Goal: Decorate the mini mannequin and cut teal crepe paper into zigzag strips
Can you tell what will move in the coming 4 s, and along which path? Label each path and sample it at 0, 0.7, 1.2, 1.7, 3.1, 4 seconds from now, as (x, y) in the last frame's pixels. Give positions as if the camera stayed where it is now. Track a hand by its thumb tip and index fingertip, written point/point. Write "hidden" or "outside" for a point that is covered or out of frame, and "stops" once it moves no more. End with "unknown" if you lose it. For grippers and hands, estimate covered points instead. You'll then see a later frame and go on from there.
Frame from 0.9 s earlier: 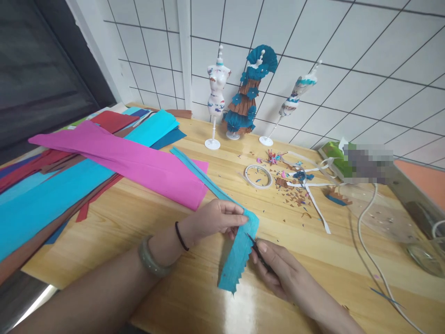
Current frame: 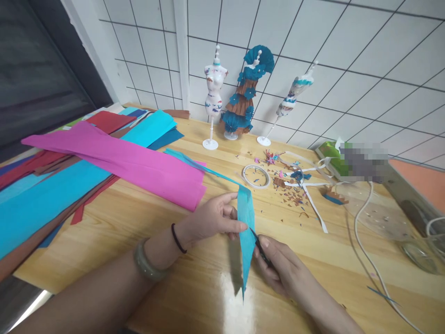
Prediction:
teal crepe paper strip with zigzag edge: (246, 212) (244, 219) (244, 220) (244, 221) (237, 208) (225, 203)
small black thread snips: (261, 249) (262, 234) (261, 231) (262, 231) (265, 247) (258, 249)
left hand: (253, 228)/(248, 200) (252, 236)/(248, 202) (253, 239)/(248, 207) (253, 238)/(248, 208) (244, 213)/(241, 213) (228, 188)/(221, 190)
right hand: (258, 237)/(261, 266) (261, 233)/(255, 255) (263, 232)/(251, 252) (263, 231)/(253, 251) (247, 252)/(245, 259) (239, 256)/(250, 265)

